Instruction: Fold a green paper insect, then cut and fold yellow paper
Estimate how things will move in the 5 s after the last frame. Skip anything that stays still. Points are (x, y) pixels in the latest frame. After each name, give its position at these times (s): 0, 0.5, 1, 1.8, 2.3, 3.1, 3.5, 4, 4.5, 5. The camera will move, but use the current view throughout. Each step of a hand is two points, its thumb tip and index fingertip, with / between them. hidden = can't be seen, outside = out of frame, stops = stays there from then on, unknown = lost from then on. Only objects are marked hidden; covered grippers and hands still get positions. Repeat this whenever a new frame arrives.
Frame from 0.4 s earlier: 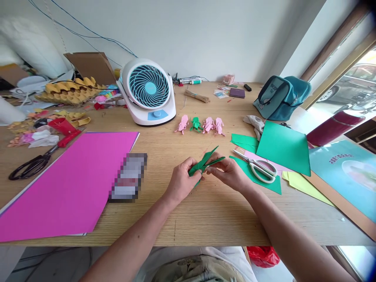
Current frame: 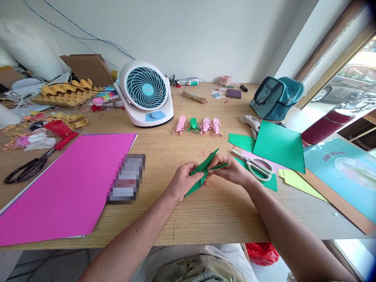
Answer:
green origami insect: (201, 172) (200, 161) (199, 162) (197, 171) (197, 170) (197, 170) (194, 167) (195, 168) (203, 165) (199, 165)
left hand: (208, 173)/(203, 173) (198, 168)/(197, 170) (199, 168)/(198, 169) (207, 169)/(202, 170) (205, 167)/(203, 169) (205, 168)/(203, 168) (201, 164)/(200, 161) (198, 164)/(200, 166) (203, 163)/(204, 160) (202, 164)/(199, 163)
right hand: (210, 172)/(213, 172) (202, 160)/(206, 162) (202, 162)/(203, 170) (204, 169)/(208, 175) (205, 166)/(208, 169) (209, 162)/(209, 165) (211, 158)/(211, 161) (205, 167)/(195, 162) (205, 164)/(206, 165) (204, 163)/(202, 162)

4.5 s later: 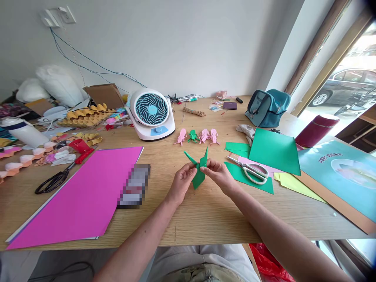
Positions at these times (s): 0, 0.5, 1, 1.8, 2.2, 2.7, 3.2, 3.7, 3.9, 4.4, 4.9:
green origami insect: (200, 170) (196, 170) (199, 169) (197, 166) (201, 172) (203, 176) (203, 186) (200, 173) (198, 171) (200, 175) (207, 187)
left hand: (199, 168)/(201, 166) (199, 169)/(197, 169) (199, 172)/(197, 171) (200, 172)/(199, 169) (205, 177)/(204, 177) (202, 178)/(206, 178) (202, 184)/(205, 185) (201, 178)/(200, 174) (201, 176)/(199, 171) (193, 176)/(197, 173) (204, 194)/(209, 188)
right hand: (200, 169)/(203, 170) (200, 168)/(199, 168) (202, 170)/(201, 172) (201, 170)/(201, 171) (206, 168)/(204, 169) (209, 173)/(206, 169) (205, 185)/(207, 179) (203, 174)/(208, 174) (207, 173)/(208, 171) (210, 173)/(202, 170) (216, 191)/(213, 194)

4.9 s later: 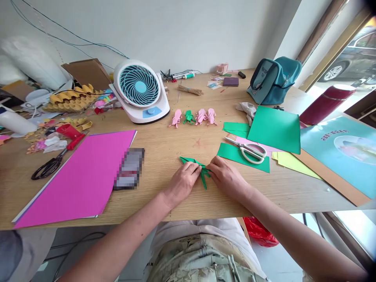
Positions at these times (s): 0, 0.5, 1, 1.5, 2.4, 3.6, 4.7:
green origami insect: (201, 169) (203, 171) (203, 171) (204, 170) (206, 170) (206, 170) (203, 152)
left hand: (199, 175)/(204, 170) (200, 171)/(200, 173) (198, 169)/(200, 171) (199, 170)/(202, 170) (199, 169)/(203, 170) (202, 174)/(205, 173) (201, 150)/(202, 157)
right hand: (211, 172)/(207, 175) (208, 170)/(210, 175) (208, 166)/(209, 170) (209, 165)/(211, 166) (209, 163)/(213, 165) (210, 159)/(207, 160) (201, 153)/(205, 153)

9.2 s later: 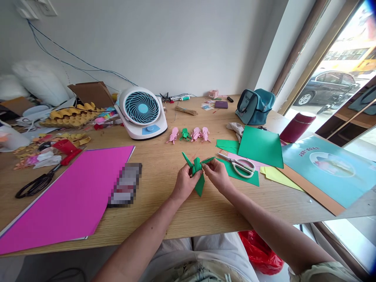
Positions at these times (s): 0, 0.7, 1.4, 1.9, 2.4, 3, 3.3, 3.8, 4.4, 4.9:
green origami insect: (199, 173) (197, 173) (199, 171) (196, 169) (193, 164) (185, 156) (169, 156) (156, 158) stops
left hand: (204, 171)/(201, 166) (204, 170)/(200, 171) (204, 171)/(202, 168) (200, 165)/(199, 165) (194, 162)/(197, 160) (190, 160)/(190, 164) (171, 156)/(171, 161) (190, 167)/(194, 163) (195, 169)/(198, 171) (208, 176)/(213, 171)
right hand: (201, 164)/(204, 168) (200, 165)/(201, 168) (200, 161)/(202, 164) (200, 164)/(202, 162) (191, 175)/(194, 183) (191, 174)/(192, 181) (192, 174)/(193, 179) (195, 178)/(195, 184) (224, 169)/(222, 165) (237, 168)/(240, 168)

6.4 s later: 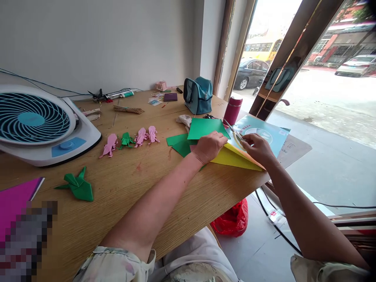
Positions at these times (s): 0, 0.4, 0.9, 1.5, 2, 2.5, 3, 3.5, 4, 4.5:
white-handled scissors: (237, 136) (228, 142) (225, 148) stops
large yellow paper sheet: (234, 157) (227, 184) (188, 226) (172, 225) (167, 217) (137, 219) (137, 206) (139, 205) (142, 206) (140, 217)
pink paper strip: hidden (199, 159) (174, 196) (165, 191) (154, 183) (170, 157) (177, 160) stops
green square paper sheet: (207, 129) (207, 129) (207, 129) (207, 129) (207, 129) (207, 129) (207, 129) (198, 139) (200, 136) (185, 135)
left hand: (222, 141)/(222, 144) (191, 193)/(203, 194) (142, 217)/(150, 214) (129, 210)/(138, 208) (117, 209)/(127, 206) (77, 212)/(90, 211) (65, 206)/(76, 205) (75, 204)/(87, 201) (83, 204)/(94, 199) (95, 208)/(107, 206)
right hand: (240, 142)/(240, 141) (234, 148)/(234, 146) (216, 161)/(216, 158) (175, 200)/(171, 185) (154, 211)/(153, 189) (171, 171)/(172, 160) (178, 161)/(178, 153) (183, 149)/(184, 138) (187, 144)/(185, 138) (184, 136)/(180, 131)

